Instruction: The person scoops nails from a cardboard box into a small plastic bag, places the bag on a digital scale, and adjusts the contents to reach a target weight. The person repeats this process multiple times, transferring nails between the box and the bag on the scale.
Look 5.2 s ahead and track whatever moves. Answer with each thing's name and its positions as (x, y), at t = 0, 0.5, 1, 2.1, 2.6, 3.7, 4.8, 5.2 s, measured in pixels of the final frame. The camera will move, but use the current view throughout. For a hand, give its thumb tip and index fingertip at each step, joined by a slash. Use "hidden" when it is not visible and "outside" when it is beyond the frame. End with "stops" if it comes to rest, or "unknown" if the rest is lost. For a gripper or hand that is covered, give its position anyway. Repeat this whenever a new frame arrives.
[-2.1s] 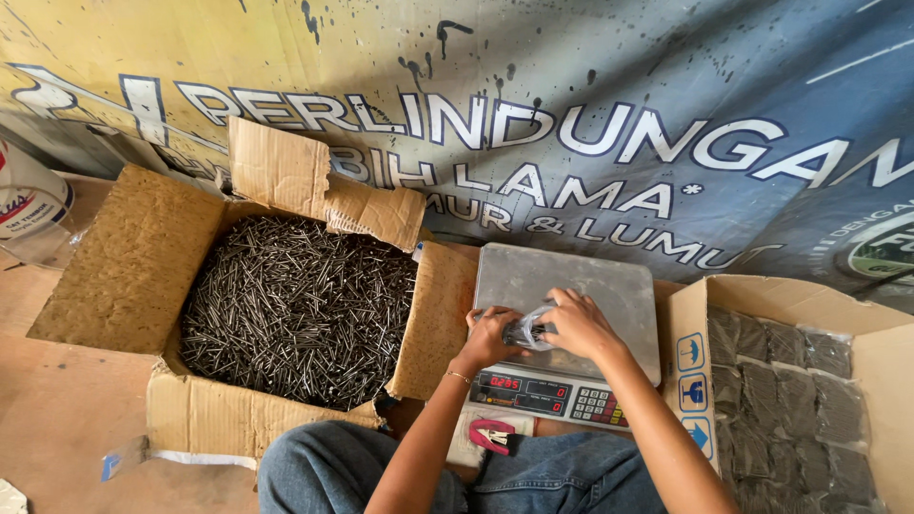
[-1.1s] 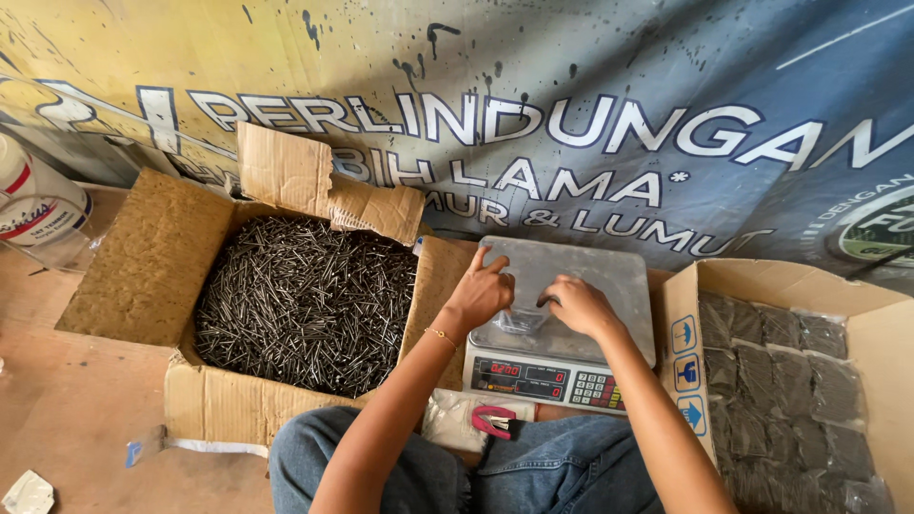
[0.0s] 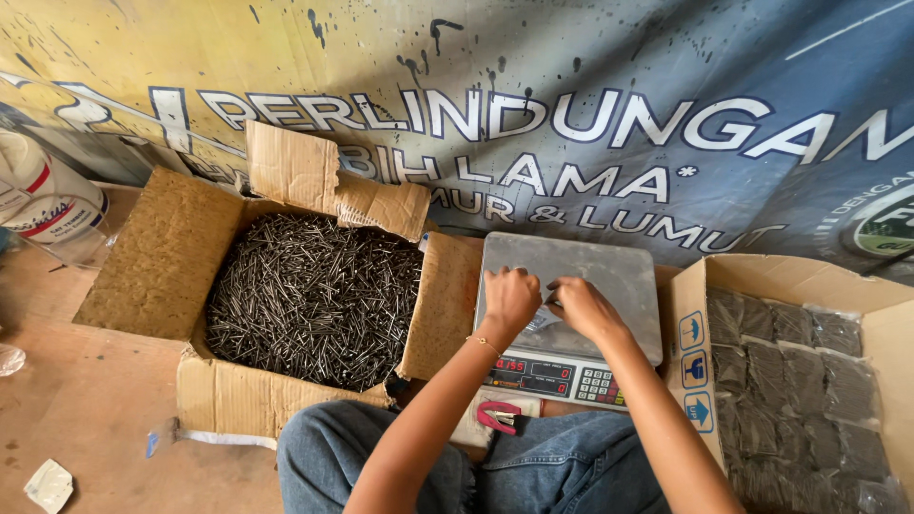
left hand: (534, 295)/(529, 294) (525, 297)/(524, 290) (437, 293)/(432, 286) (308, 326)/(288, 308) (330, 342)/(281, 323) (318, 348)/(295, 316) (314, 343)/(292, 319) (312, 343)/(291, 319)
right hand: (549, 307)/(549, 305) (548, 295)/(541, 271) (571, 304)/(587, 275) (328, 329)/(308, 307) (343, 335)/(322, 319) (344, 324)/(338, 305) (339, 327)/(327, 311) (356, 331)/(344, 316)

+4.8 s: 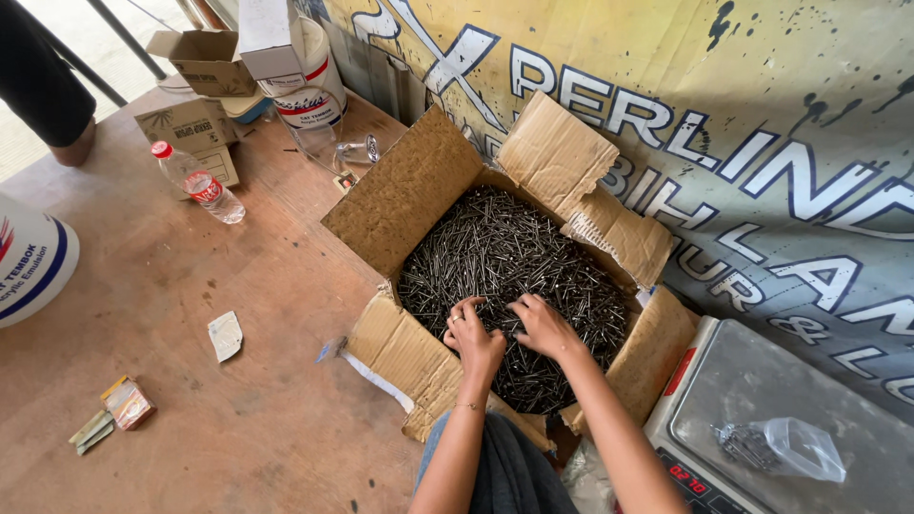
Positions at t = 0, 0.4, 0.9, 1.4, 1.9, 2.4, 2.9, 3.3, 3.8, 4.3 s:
handful of dark nails: (516, 323) (515, 325) (529, 317) (526, 324) (528, 324) (529, 335) (529, 338) (525, 341) (528, 344) (669, 379)
left hand: (493, 340)/(485, 306) (493, 339)/(485, 306) (494, 336)/(490, 308) (495, 330)/(491, 309) (494, 328)/(490, 309) (494, 328)/(489, 308) (494, 325)/(492, 309) (495, 324)/(491, 309) (495, 327)/(488, 309) (523, 330)/(522, 308)
right hand: (518, 333)/(513, 310) (518, 338)/(514, 318) (525, 324)/(524, 309) (534, 304)/(521, 307) (534, 302)/(516, 304) (535, 310)/(522, 309) (539, 312)/(520, 316) (527, 321)/(520, 319) (534, 321)/(520, 324) (670, 372)/(669, 357)

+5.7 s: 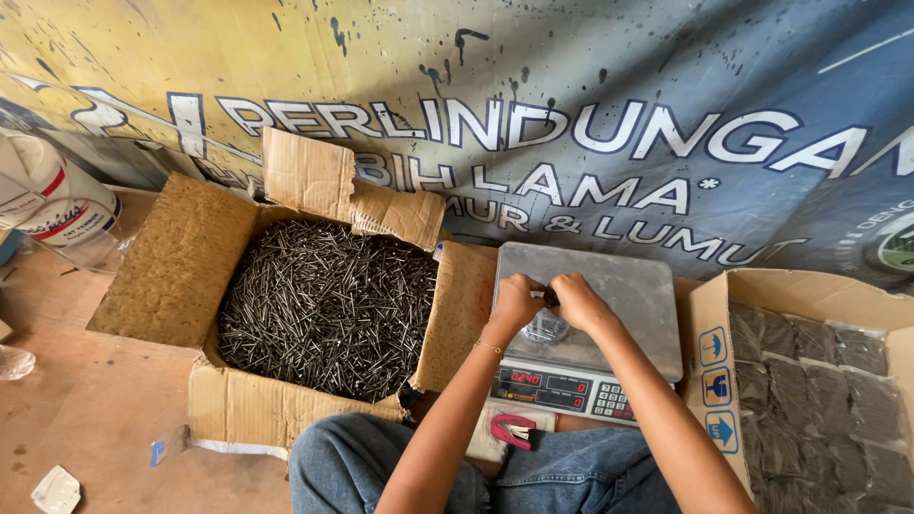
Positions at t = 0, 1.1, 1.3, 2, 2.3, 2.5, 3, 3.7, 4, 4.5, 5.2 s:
left hand: (545, 302)/(547, 292) (541, 301)/(548, 291) (544, 304)/(552, 296) (541, 307)/(550, 297) (538, 307)/(550, 297) (539, 307)/(551, 299) (408, 286)/(387, 261) (265, 351)/(251, 342) (271, 347)/(260, 338) stops
right hand: (553, 313)/(556, 305) (553, 316)/(550, 319) (555, 323)/(556, 326) (559, 321)/(551, 315) (551, 326)/(554, 331) (554, 335)/(555, 335) (523, 290)/(513, 274) (342, 372)/(320, 337) (340, 371)/(325, 341) (349, 377)/(334, 362) (318, 337)/(311, 330)

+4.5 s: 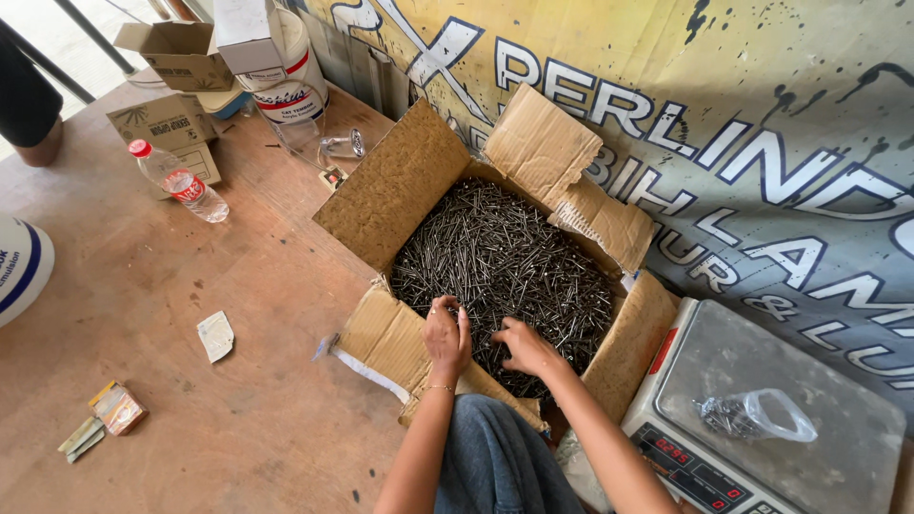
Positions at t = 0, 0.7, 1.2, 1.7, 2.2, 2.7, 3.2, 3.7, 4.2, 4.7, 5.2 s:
handful of dark nails: hidden (496, 310) hidden hidden hidden (492, 324) (508, 315) (519, 313) (514, 316) stops
left hand: (459, 310)/(455, 299) (457, 311)/(453, 301) (465, 312)/(463, 296) (480, 309)/(461, 275) (480, 310)/(460, 276) stops
right hand: (506, 367)/(495, 344) (501, 318)/(495, 308) (503, 331)/(514, 298) (478, 349)/(493, 311) (475, 341)/(494, 316) (486, 335)/(489, 319) (501, 324)/(506, 305) (516, 305)/(518, 296) (527, 290)/(502, 294) (522, 290)/(506, 294) (508, 315)/(501, 299)

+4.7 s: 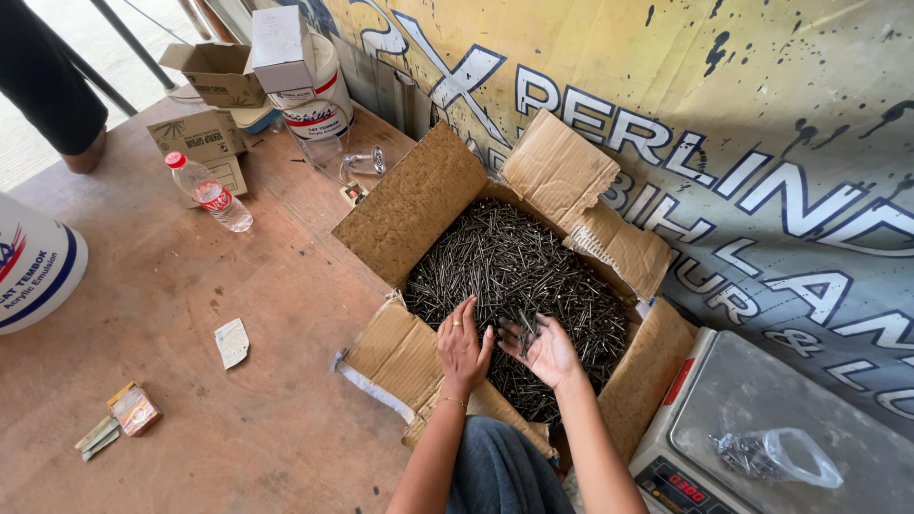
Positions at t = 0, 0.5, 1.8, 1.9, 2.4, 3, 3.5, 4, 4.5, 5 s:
handful of dark nails: (524, 336) (522, 337) (809, 411) (802, 416) (814, 437) (817, 451) (816, 451) hidden hidden hidden
left hand: (492, 330)/(476, 301) (491, 331)/(476, 302) (766, 432)/(761, 402) (767, 432)/(757, 393) (762, 427)/(765, 390) (767, 430)/(769, 392) (770, 431)/(769, 392) (774, 435)/(783, 394) (710, 393)/(693, 356) (510, 351)/(488, 312)
right hand: (535, 313)/(519, 316) (521, 337)/(515, 321) (813, 408)/(806, 394) (800, 411)/(793, 397) (806, 439)/(803, 427) (815, 456)/(805, 450) (825, 457)/(796, 446) (785, 456)/(772, 459) (764, 398)/(758, 375) (545, 389)/(553, 355)

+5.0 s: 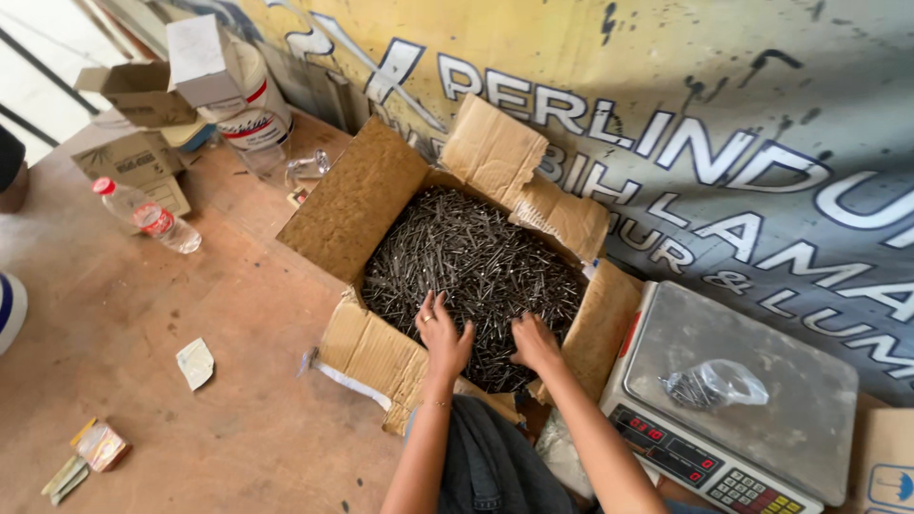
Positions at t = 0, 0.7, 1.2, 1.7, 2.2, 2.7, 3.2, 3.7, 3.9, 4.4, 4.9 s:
small clear plastic bag of nails: (713, 385) (713, 385) (713, 385) (713, 385) (713, 385) (713, 385) (713, 385) (713, 385) (713, 385) (713, 385) (733, 388)
handful of dark nails: hidden hidden hidden hidden (493, 327) (488, 336) (490, 338) (499, 317) (501, 315) (662, 336) (772, 373)
left hand: (471, 328)/(445, 294) (479, 333)/(455, 294) (479, 330)/(457, 293) (478, 328)/(458, 293) (465, 319)/(444, 292) (466, 322)/(448, 295) (467, 323)/(450, 296) (468, 322)/(450, 295) (467, 323)/(450, 296) (491, 325)/(482, 300) (724, 367)/(718, 352)
right hand: (512, 359)/(516, 326) (512, 361)/(510, 328) (508, 359)/(503, 328) (512, 353)/(504, 335) (491, 335)/(488, 323) (490, 355)/(484, 323) (489, 348)/(485, 330) (492, 328)/(492, 310) (494, 325)/(496, 307) (647, 349)/(655, 328) (756, 378)/(763, 358)

